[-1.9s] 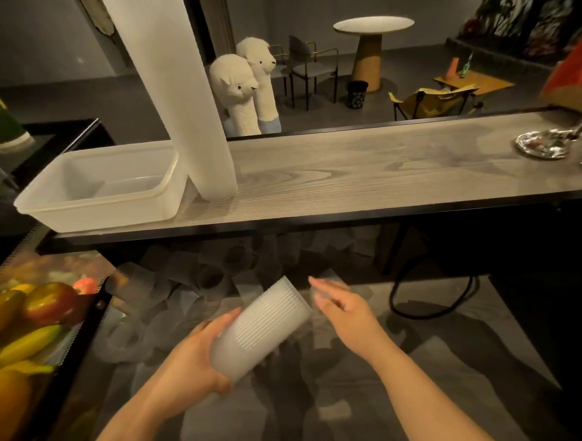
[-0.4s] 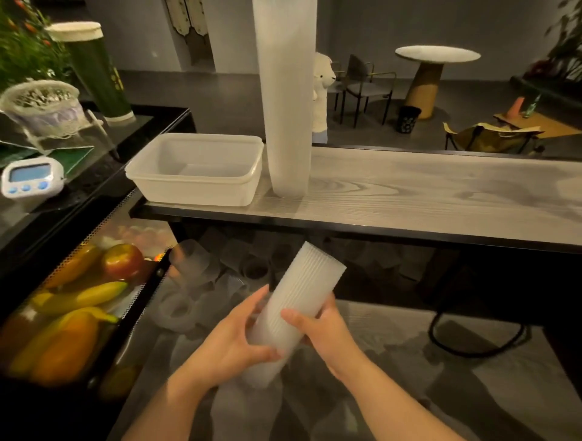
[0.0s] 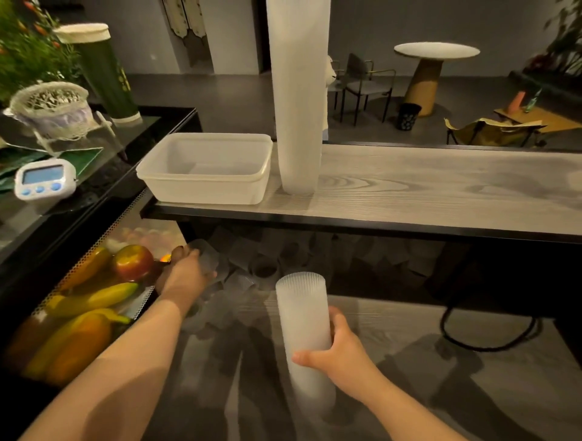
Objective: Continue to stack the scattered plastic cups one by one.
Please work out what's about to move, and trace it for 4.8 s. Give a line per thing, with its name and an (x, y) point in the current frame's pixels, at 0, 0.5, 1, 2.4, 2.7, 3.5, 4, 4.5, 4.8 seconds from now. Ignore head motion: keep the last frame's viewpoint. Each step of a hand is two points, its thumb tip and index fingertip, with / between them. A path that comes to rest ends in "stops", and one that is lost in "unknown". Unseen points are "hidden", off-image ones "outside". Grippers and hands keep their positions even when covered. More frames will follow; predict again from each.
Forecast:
stack of translucent ribbed cups: (306, 338) (294, 336) (288, 362) (283, 364) (280, 353) (284, 351) (288, 349) (297, 350) (301, 351)
clear ribbed plastic cup: (204, 259) (224, 268) (211, 286) (240, 304) (242, 285) (248, 300) (247, 300) hidden hidden
left hand: (213, 273)/(194, 255) (224, 248)/(201, 235) (207, 259)/(204, 239) (233, 287)/(221, 259) (228, 274)/(226, 249) (242, 282)/(251, 262) (244, 277)/(253, 261) (268, 283)/(280, 275) (240, 252)/(245, 252)
right hand: (289, 355)/(318, 305) (277, 358)/(299, 301) (272, 392)/(283, 316) (268, 395)/(282, 324) (262, 379)/(285, 310) (273, 381)/(292, 310) (276, 383)/(294, 309) (277, 374)/(294, 303) (286, 368)/(305, 300)

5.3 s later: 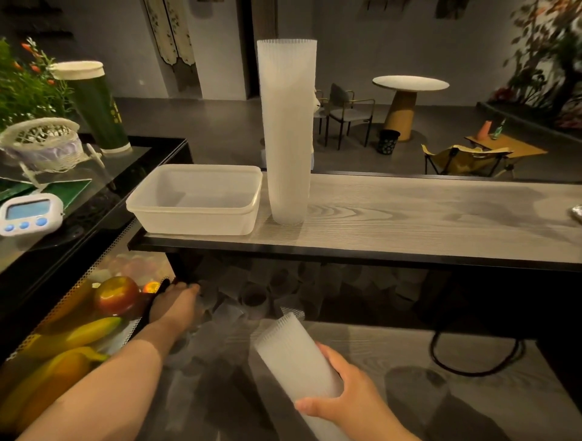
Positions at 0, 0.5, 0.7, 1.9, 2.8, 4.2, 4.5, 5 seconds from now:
stack of translucent ribbed cups: (302, 377) (302, 373) (295, 377) (298, 409) (321, 394) (318, 382) (310, 396) (298, 413)
clear ribbed plastic cup: (198, 298) (218, 302) (224, 309) (227, 347) hidden hidden hidden hidden
clear ribbed plastic cup: hidden hidden hidden hidden (185, 312) (231, 320) (237, 310) (245, 337)
left hand: (206, 309)/(199, 291) (219, 296)/(195, 276) (217, 296)/(206, 281) (257, 349)/(250, 321) (185, 308)/(182, 304) (243, 340)/(219, 273) (245, 297)/(235, 257) (265, 334)/(272, 297)
right hand: (289, 402)/(312, 336) (284, 387)/(305, 326) (276, 400)/(296, 328) outside/(287, 341) (305, 418)/(324, 337) (298, 411)/(317, 326) (296, 431)/(313, 338) outside/(298, 351)

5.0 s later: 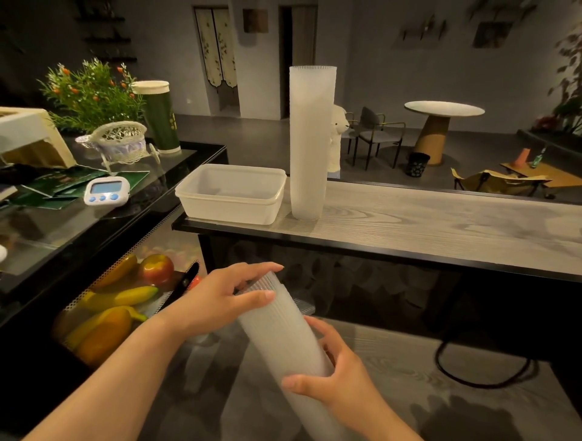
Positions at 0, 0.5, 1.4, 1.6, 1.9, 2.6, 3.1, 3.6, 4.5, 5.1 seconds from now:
stack of translucent ribbed cups: (296, 360) (303, 355) (320, 354) (317, 352) (293, 350) (285, 357) (289, 349) (307, 358) (294, 352) (286, 356)
clear ribbed plastic cup: hidden hidden (212, 300) (212, 283) (232, 292) (239, 283) (255, 282) hidden hidden hidden
clear ribbed plastic cup: hidden hidden (235, 311) (235, 311) (235, 311) (235, 311) (235, 311) (235, 311) (246, 292) (241, 289)
left hand: (275, 292)/(283, 265) (247, 266)/(241, 264) (209, 310)/(210, 312) (210, 291)/(210, 293) (221, 274)/(228, 280) (237, 260)/(245, 248) (265, 267)/(272, 253) (233, 280)/(229, 281) (247, 284)/(237, 274) (260, 304)/(254, 260)
right hand: (278, 386)/(301, 315) (286, 373)/(311, 318) (308, 363)/(337, 320) (303, 366)/(331, 321) (281, 365)/(302, 310) (270, 372)/(289, 307) (276, 371)/(298, 304) (292, 367)/(314, 319) (282, 366)/(301, 313) (274, 377)/(293, 311)

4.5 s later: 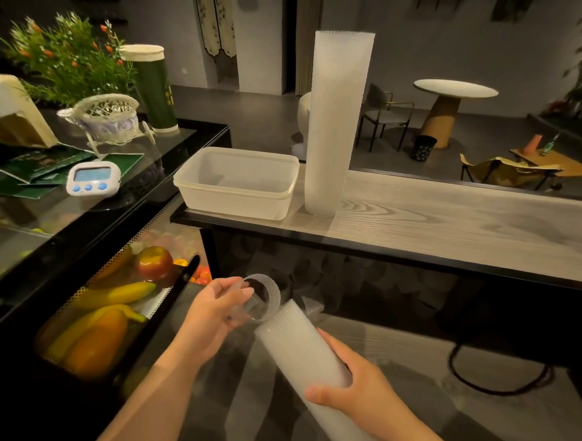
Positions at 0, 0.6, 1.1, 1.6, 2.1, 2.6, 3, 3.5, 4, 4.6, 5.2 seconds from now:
stack of translucent ribbed cups: (311, 371) (304, 380) (305, 383) (315, 378) (308, 378) (311, 377) (320, 376) (319, 379) (323, 369) (317, 367) (306, 365)
clear ribbed plastic cup: (256, 299) (254, 304) (270, 318) hidden hidden hidden hidden hidden hidden hidden hidden
clear ribbed plastic cup: hidden hidden hidden (187, 330) (199, 322) (209, 349) (223, 321) (248, 296) (283, 307) hidden hidden
clear ribbed plastic cup: hidden hidden hidden hidden hidden (196, 325) (196, 325) (196, 325) (199, 318) (201, 313) (206, 309)
left hand: (259, 294)/(245, 277) (277, 324)/(269, 269) (287, 310)/(296, 286) (211, 339)/(195, 316) (217, 329)/(208, 307) (225, 358)/(226, 336) (236, 324)/(229, 304) (236, 289)/(234, 261) (280, 304)/(291, 281) (214, 309)/(205, 294) (207, 301)/(211, 305)
right hand: (300, 391)/(317, 324) (294, 410)/(311, 325) (293, 411)/(309, 326) (302, 391)/(322, 322) (295, 392)/(318, 328) (298, 392)/(320, 329) (306, 389)/(326, 322) (308, 401)/(322, 318) (313, 399)/(330, 310) (305, 381)/(326, 317) (293, 378)/(314, 318)

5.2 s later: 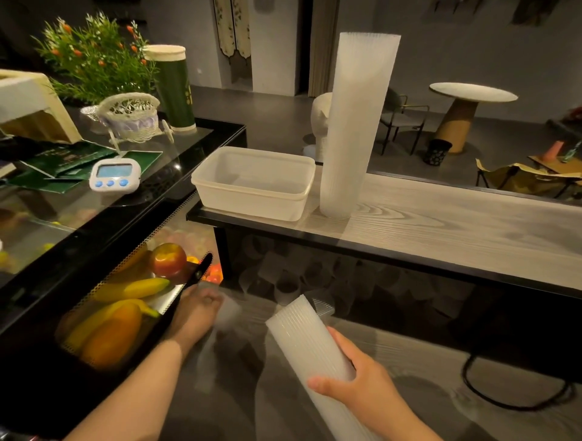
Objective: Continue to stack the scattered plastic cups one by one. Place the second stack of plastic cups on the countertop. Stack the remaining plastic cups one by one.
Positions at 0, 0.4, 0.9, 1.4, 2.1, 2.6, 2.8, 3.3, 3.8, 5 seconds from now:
stack of translucent ribbed cups: (318, 368) (324, 370) (334, 371) (340, 356) (430, 128) (412, 138) stops
clear ribbed plastic cup: (218, 307) (265, 282) (301, 288) hidden hidden hidden hidden hidden hidden hidden
clear ribbed plastic cup: hidden hidden hidden hidden (334, 312) (334, 312) (334, 312) (324, 313) (326, 310) (342, 355)
left hand: (220, 299)/(223, 303) (255, 259)/(255, 268) (309, 280)/(315, 257) (324, 242)/(335, 225) (269, 200)/(271, 192) (280, 237)/(280, 225) (295, 259)/(295, 246) (329, 332)/(320, 291) (328, 320)/(325, 292) (350, 344)/(353, 352)
right hand: (306, 380)/(327, 321) (309, 382)/(329, 315) (321, 392)/(342, 316) (319, 373)/(352, 299) (405, 142)/(447, 121) (393, 150)/(433, 131) (442, 190)/(467, 175) (391, 397)/(384, 393) (365, 389)/(354, 378) (358, 350)/(342, 329)

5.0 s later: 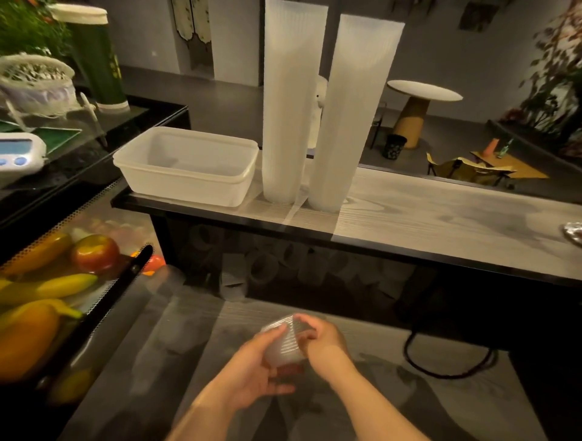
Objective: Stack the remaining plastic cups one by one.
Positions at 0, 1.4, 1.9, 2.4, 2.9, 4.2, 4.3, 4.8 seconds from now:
clear ribbed plastic cup: (283, 342) (280, 346) (288, 343) (310, 333) (286, 322) (305, 350) (306, 355) (289, 354)
clear ribbed plastic cup: hidden hidden hidden hidden hidden (330, 330) (324, 336) (305, 339)
left hand: (289, 330)/(295, 338) (263, 328)/(263, 355) (260, 334)/(265, 340) (302, 322)/(288, 302) (283, 302)/(280, 303) (306, 311)/(300, 316) (307, 311)/(306, 318) (303, 321)/(295, 329)
right hand: (302, 336)/(286, 316) (287, 360)/(282, 337) (318, 325)/(295, 326) (306, 343)/(309, 317) (384, 281)/(391, 280) (336, 345)/(343, 348) (332, 348)/(337, 341) (310, 349)/(299, 329)

